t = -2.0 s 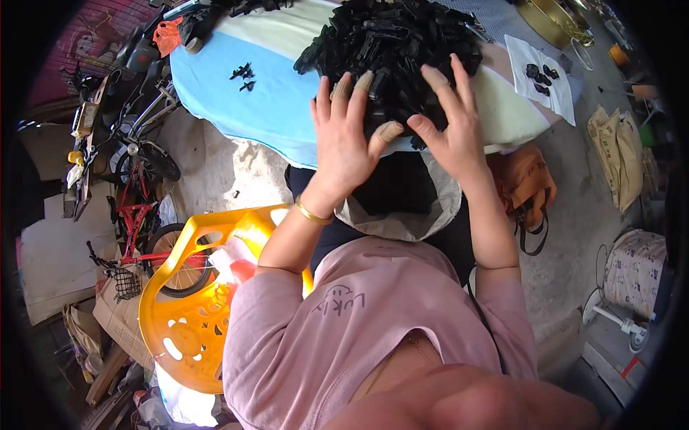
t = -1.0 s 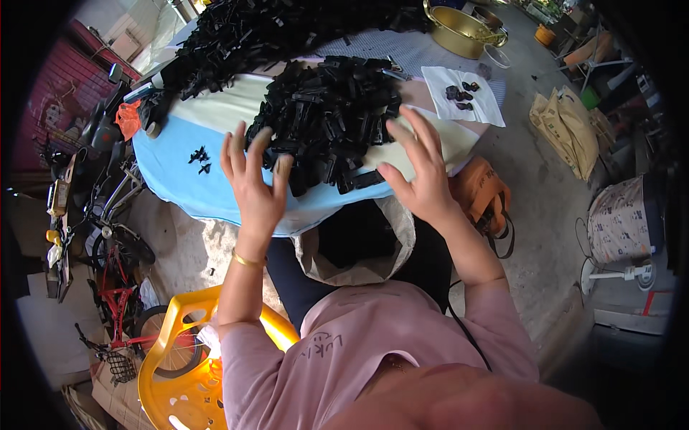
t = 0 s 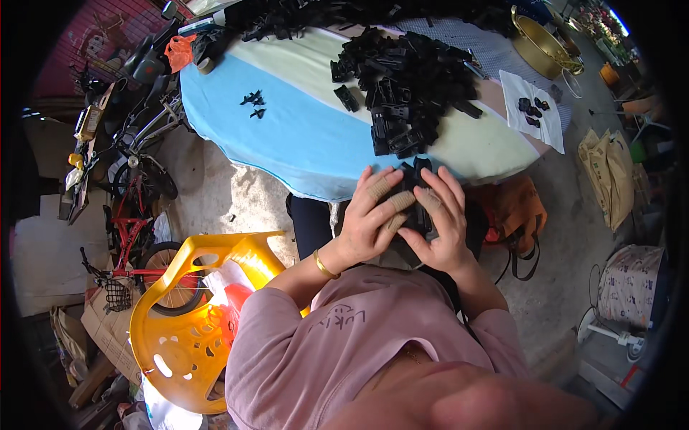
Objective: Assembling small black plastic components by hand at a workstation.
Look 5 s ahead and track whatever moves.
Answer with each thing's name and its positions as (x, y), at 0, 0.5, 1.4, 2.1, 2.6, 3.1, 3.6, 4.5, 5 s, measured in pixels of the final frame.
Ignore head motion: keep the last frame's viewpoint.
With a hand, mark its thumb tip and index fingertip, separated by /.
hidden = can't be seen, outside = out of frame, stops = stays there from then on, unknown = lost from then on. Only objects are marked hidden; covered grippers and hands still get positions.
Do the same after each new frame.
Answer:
pile of black plastic parts: (407, 91) (411, 90) (415, 108) (417, 82) (399, 138) (410, 191) (417, 58) (402, 137) (404, 214)
left hand: (400, 216)/(409, 196) (383, 82)/(368, 48) (423, 191)/(412, 140) (404, 65)/(397, 40) (397, 117)/(394, 96) (408, 227)/(407, 183) (383, 39)/(372, 22) (421, 95)/(418, 94) (410, 227)/(417, 191)
right hand: (406, 227)/(419, 189) (450, 130)/(464, 92) (431, 197)/(429, 139) (442, 85)/(451, 54) (412, 155)/(407, 114) (423, 239)/(429, 223) (429, 42)/(451, 25) (425, 118)/(429, 92) (410, 233)/(421, 180)

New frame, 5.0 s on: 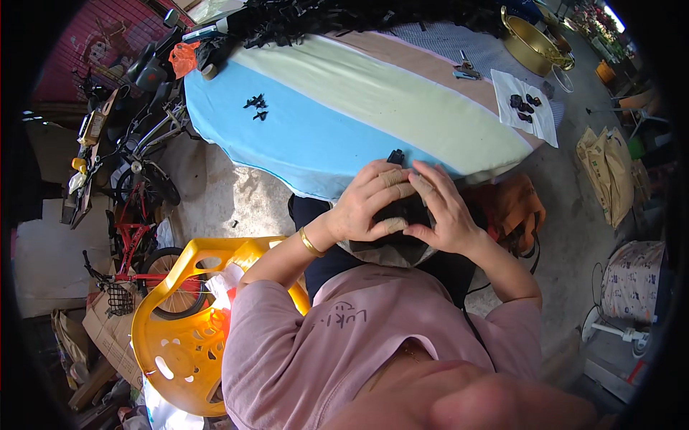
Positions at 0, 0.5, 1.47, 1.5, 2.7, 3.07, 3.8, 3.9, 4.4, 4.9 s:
small metal clipper: (465, 60) (464, 58) (443, 16) (443, 16) (435, 20) (426, 30) (435, 41) (427, 38) (400, 35) (423, 22)
black plastic clip: hidden hidden hidden hidden (356, 5) (359, 8) (402, 64) (400, 52) (387, 25) (401, 25)
left hand: (407, 221)/(413, 186) (422, 132)/(420, 91) (389, 101)/(392, 72) (386, 89)/(388, 66) (374, 19)/(372, 5) (369, 25)/(371, 15) (397, 67)/(401, 49) (393, 57)/(395, 37) (389, 33)/(387, 16) (410, 40)/(396, 18)
right hand: (407, 227)/(416, 175) (468, 66)/(469, 58) (440, 18)/(437, 19) (440, 18)/(437, 20) (427, 22)/(431, 24) (410, 28)/(416, 18) (425, 52)/(429, 50) (415, 51)/(419, 46) (389, 52)/(393, 39) (415, 26)/(415, 29)

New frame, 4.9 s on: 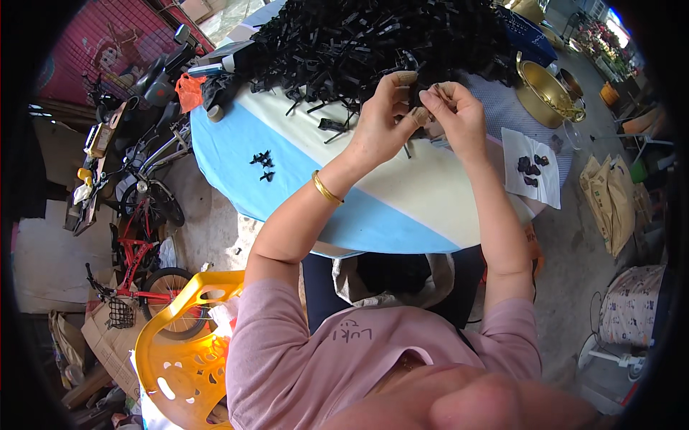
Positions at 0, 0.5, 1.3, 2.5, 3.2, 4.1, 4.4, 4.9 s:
small metal clipper: (439, 95) (424, 100) (434, 99) (420, 105) (423, 125) (417, 101) (416, 105) (425, 103)
black plastic clip: (416, 95) (409, 93) (390, 81) (402, 101) (399, 213) stops
black plastic clip: (415, 133) (415, 133) (415, 133) (415, 133) (424, 130) (403, 96) (403, 98) (410, 95)
left hand: (423, 110)/(410, 81) (418, 104)/(409, 86) (382, 71)/(391, 62) (417, 112)/(410, 97) (408, 158)/(413, 140) (411, 110)/(404, 84) (411, 112)/(407, 90) (420, 114)/(413, 79)
right hand: (430, 92)/(429, 94) (426, 98)/(419, 102) (421, 103)/(422, 94) (419, 108)/(415, 116) (427, 135)/(421, 121) (424, 104)/(414, 101) (421, 107)/(412, 107) (425, 103)/(417, 105)

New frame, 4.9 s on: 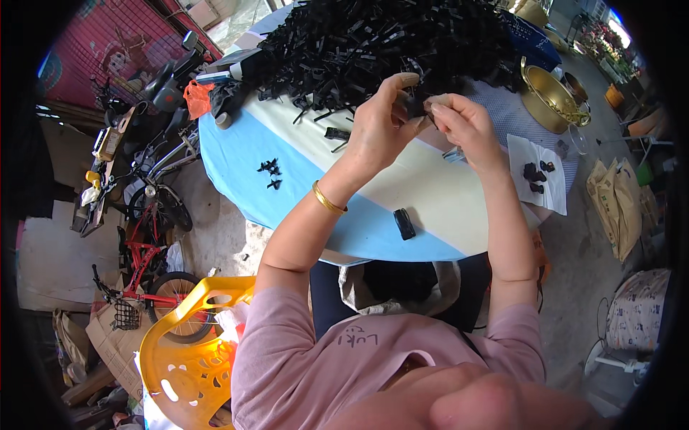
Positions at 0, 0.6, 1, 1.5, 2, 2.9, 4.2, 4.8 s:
small metal clipper: (430, 110) (443, 115) (431, 107) (424, 113) (423, 109) (422, 102) (423, 109) (459, 100)
black plastic clip: (415, 102) (426, 127) (417, 104) (409, 111) (421, 193) (416, 197) stops
black plastic clip: hidden hidden hidden hidden hidden (405, 88) (408, 105) (438, 110)
left hand: (424, 121)/(416, 86) (420, 139)/(421, 123) (421, 113)/(411, 102) (420, 117)/(411, 106) (412, 196)/(425, 181) (417, 108)/(408, 72) (418, 116)/(413, 89) (419, 133)/(416, 92)
right hand: (429, 110)/(422, 113) (438, 116)/(427, 111) (440, 105)/(433, 104) (424, 115)/(422, 123) (427, 123)/(417, 109) (428, 107)/(419, 102) (429, 109)/(418, 110) (454, 105)/(447, 96)

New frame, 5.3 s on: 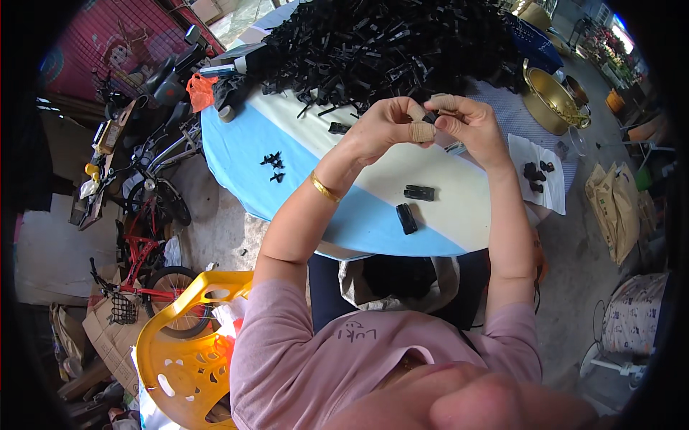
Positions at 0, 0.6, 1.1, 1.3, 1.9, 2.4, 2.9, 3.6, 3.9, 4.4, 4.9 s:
small metal clipper: (446, 112) (430, 109) (473, 99) (455, 106) (432, 120) (426, 113) (422, 117) (445, 107) (451, 113) (440, 105) (428, 112)
black plastic clip: (430, 117) (415, 105) (430, 163) (432, 179) stops
black plastic clip: hidden hidden hidden (443, 109) (411, 95) (410, 107) (410, 110) (426, 120) (434, 127) (426, 105) (417, 105)
left hand: (430, 133)/(420, 124) (425, 116)/(420, 98) (429, 176)/(437, 162) (431, 193)/(441, 178) (414, 108)/(418, 80) (429, 125)/(417, 98) (423, 122)/(422, 104) (430, 128)/(438, 82) (425, 134)/(432, 115) (425, 121)/(418, 108) (423, 115)/(418, 102)
right hand: (437, 120)/(428, 109) (433, 111)/(428, 114) (462, 101)/(465, 92) (456, 112)/(458, 105) (421, 127)/(421, 115) (430, 112)/(422, 111) (428, 117)/(424, 118) (428, 113)/(431, 104) (443, 117)/(434, 108) (444, 107)/(435, 100) (436, 113)/(431, 116)

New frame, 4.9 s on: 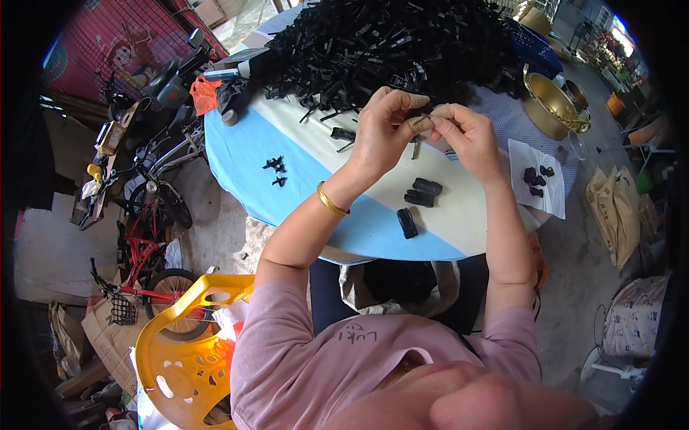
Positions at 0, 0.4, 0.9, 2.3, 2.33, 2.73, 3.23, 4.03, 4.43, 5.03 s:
small metal clipper: (428, 117) (428, 116) (417, 129) (428, 111) (429, 111) (425, 110) (430, 109) (438, 110) (428, 113) (478, 106)
black plastic clip: (418, 111) (414, 116) (399, 179) stops
black plastic clip: hidden hidden (404, 138) (417, 106) (418, 106) (413, 106) (413, 111) (422, 112) (414, 108) (422, 160)
left hand: (424, 120)/(419, 108) (424, 121)/(421, 108) (408, 156)/(407, 145) (422, 118)/(415, 97) (422, 118)/(416, 97) (422, 119)/(418, 97) (420, 117)/(420, 103) (432, 125)/(430, 101) (427, 118)/(421, 100) (425, 169)/(434, 147)
right hand: (437, 119)/(432, 122) (431, 123)/(427, 129) (412, 144)/(410, 128) (432, 113)/(428, 114) (432, 113)/(428, 114) (431, 114)/(427, 117) (431, 114)/(428, 120) (434, 116)/(432, 112) (434, 113)/(426, 123) (473, 104)/(475, 100)

